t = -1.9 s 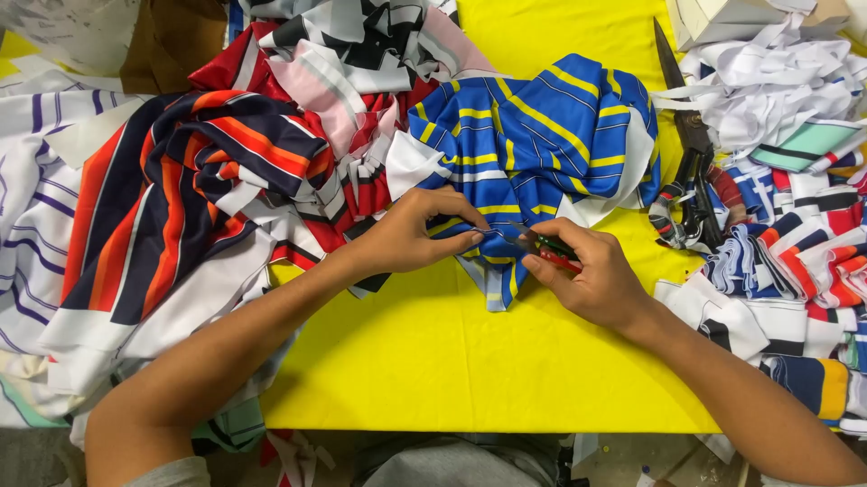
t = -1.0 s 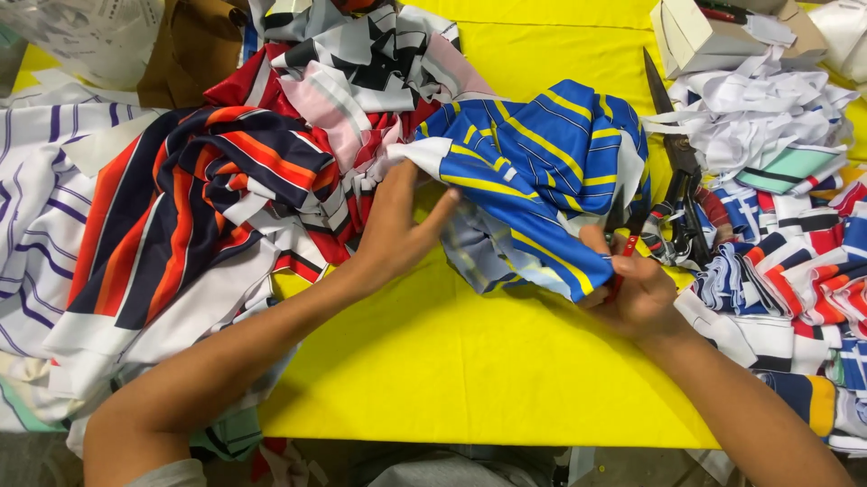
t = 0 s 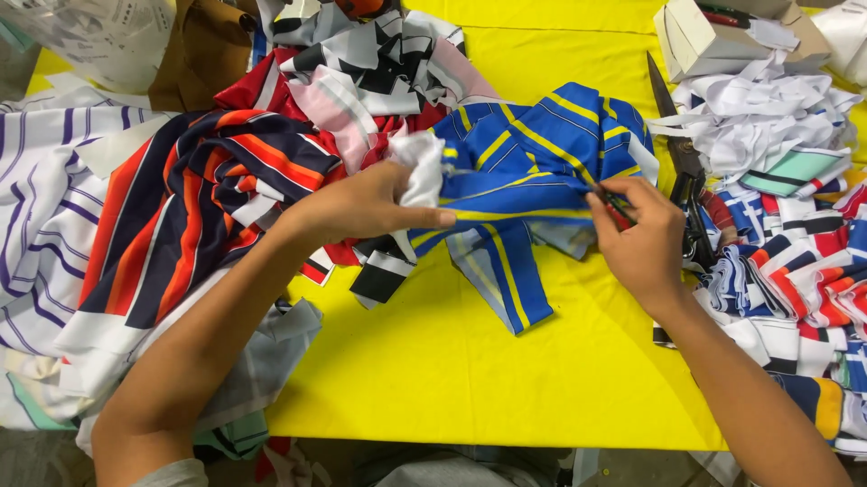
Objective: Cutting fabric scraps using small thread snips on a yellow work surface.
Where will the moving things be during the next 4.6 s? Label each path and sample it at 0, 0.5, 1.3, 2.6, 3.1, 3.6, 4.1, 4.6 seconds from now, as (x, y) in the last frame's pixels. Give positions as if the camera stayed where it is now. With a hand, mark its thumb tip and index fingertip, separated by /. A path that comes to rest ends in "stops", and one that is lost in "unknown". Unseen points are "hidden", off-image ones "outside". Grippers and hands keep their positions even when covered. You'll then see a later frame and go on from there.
red-handled thread snips: (611, 204) (578, 238) (580, 229) (615, 211) (547, 275) (542, 298) (536, 260) (521, 255)
left hand: (437, 217)/(422, 205) (422, 153)/(449, 176) (449, 170)/(404, 135) (440, 180)/(374, 126) (472, 260)/(476, 255) (473, 249)/(477, 201) (489, 254)/(477, 202) (483, 251)/(467, 207)
right hand: (590, 194)/(597, 190) (550, 228)/(565, 214) (557, 222)/(562, 204) (593, 197)/(610, 187) (523, 278)/(524, 261) (513, 312)/(518, 302) (544, 262)/(523, 256) (524, 271)/(498, 263)

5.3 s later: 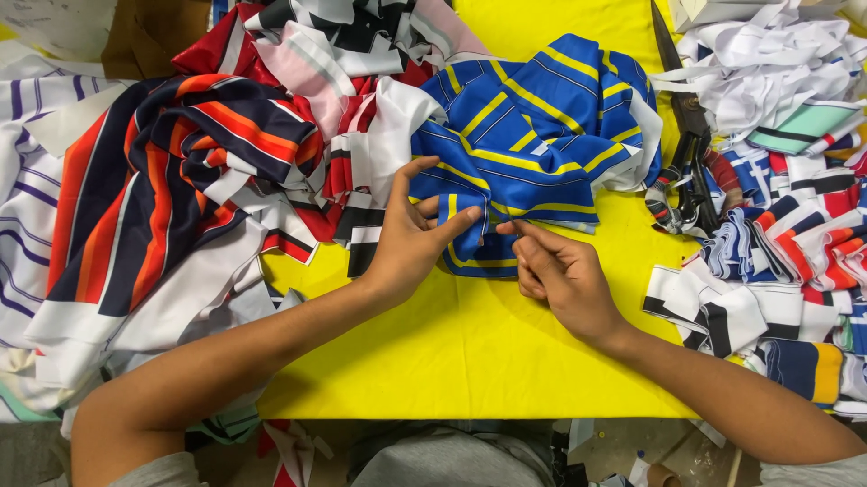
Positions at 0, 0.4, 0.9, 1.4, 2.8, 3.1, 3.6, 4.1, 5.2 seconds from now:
red-handled thread snips: (512, 229) (545, 235) (556, 228) (542, 239) (508, 233) (507, 240) stops
left hand: (483, 214)/(441, 160) (495, 244)/(461, 187) (500, 259)/(497, 205) (501, 251)/(483, 188) (476, 216)/(432, 157) (483, 227)/(440, 160) (489, 230)/(446, 165) (489, 234)/(443, 168) (490, 238)/(437, 173)
right hand: (526, 246)/(502, 226) (512, 244)/(507, 242) (529, 233)/(518, 240) (511, 248)/(512, 252) (526, 242)/(499, 234) (520, 248)/(498, 232) (521, 248)/(497, 241) (518, 246)/(495, 239) (515, 246)/(494, 277)

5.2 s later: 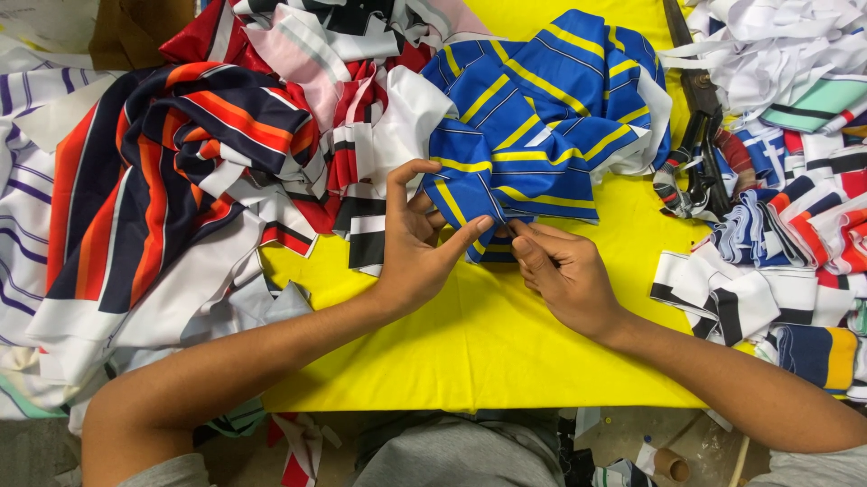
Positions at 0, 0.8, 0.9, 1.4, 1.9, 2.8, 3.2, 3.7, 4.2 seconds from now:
right hand: (519, 234)/(498, 266) (521, 237)/(497, 260) (521, 233)/(512, 280) (517, 233)/(509, 278) (517, 234)/(494, 253) (520, 239)/(495, 230) (518, 238)/(493, 229) (522, 233)/(499, 261) (520, 233)/(512, 278)

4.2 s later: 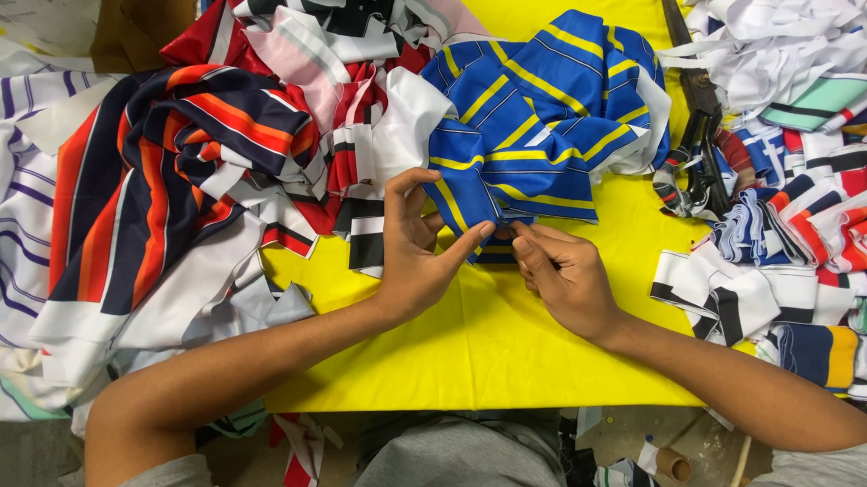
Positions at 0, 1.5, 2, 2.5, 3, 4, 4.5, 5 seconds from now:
left hand: (487, 229)/(430, 169) (490, 232)/(436, 173) (487, 220)/(455, 165) (491, 225)/(452, 168) (490, 224)/(451, 170) (494, 230)/(447, 171) stops
right hand: (519, 233)/(512, 278) (520, 233)/(525, 289) (519, 234)/(521, 286) (520, 234)/(509, 276) (522, 234)/(520, 285) (521, 232)/(529, 288) stops

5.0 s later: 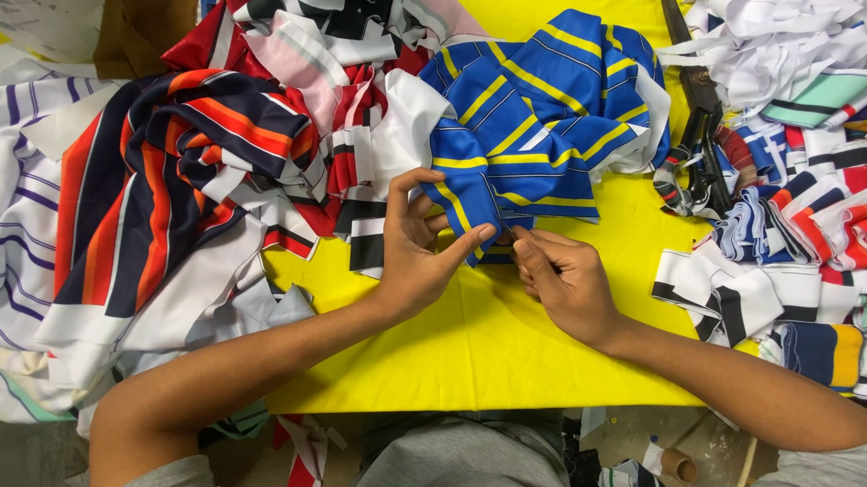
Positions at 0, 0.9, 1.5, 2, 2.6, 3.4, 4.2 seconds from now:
left hand: (495, 233)/(442, 172) (475, 212)/(473, 184) (487, 226)/(470, 188) (485, 226)/(467, 187) stops
right hand: (520, 236)/(526, 291) (520, 239)/(507, 280) (517, 236)/(512, 285) (520, 235)/(515, 283) (518, 238)/(509, 282) (518, 236)/(514, 284) (518, 237)/(522, 290)

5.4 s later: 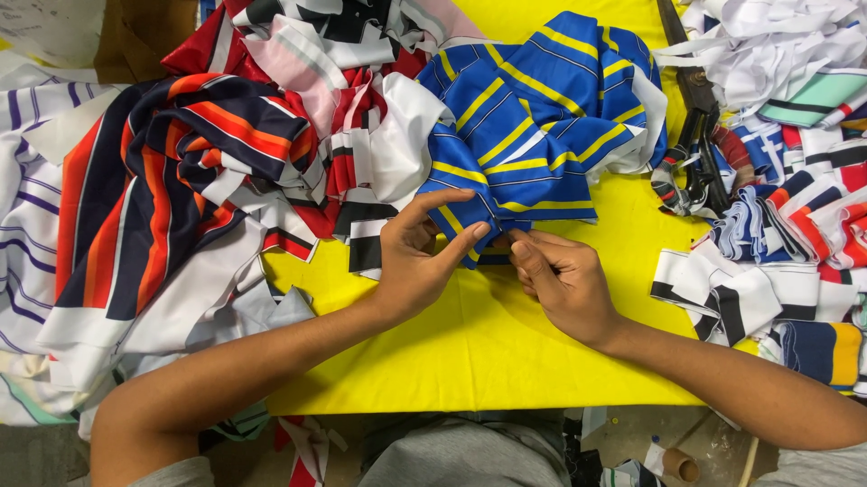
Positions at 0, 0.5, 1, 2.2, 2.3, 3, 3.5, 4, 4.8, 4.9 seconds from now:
left hand: (480, 229)/(464, 193) (480, 232)/(465, 194) (483, 235)/(465, 196) (491, 244)/(467, 196) (491, 245)/(470, 197) (495, 250)/(472, 196) (497, 254)/(475, 198) stops

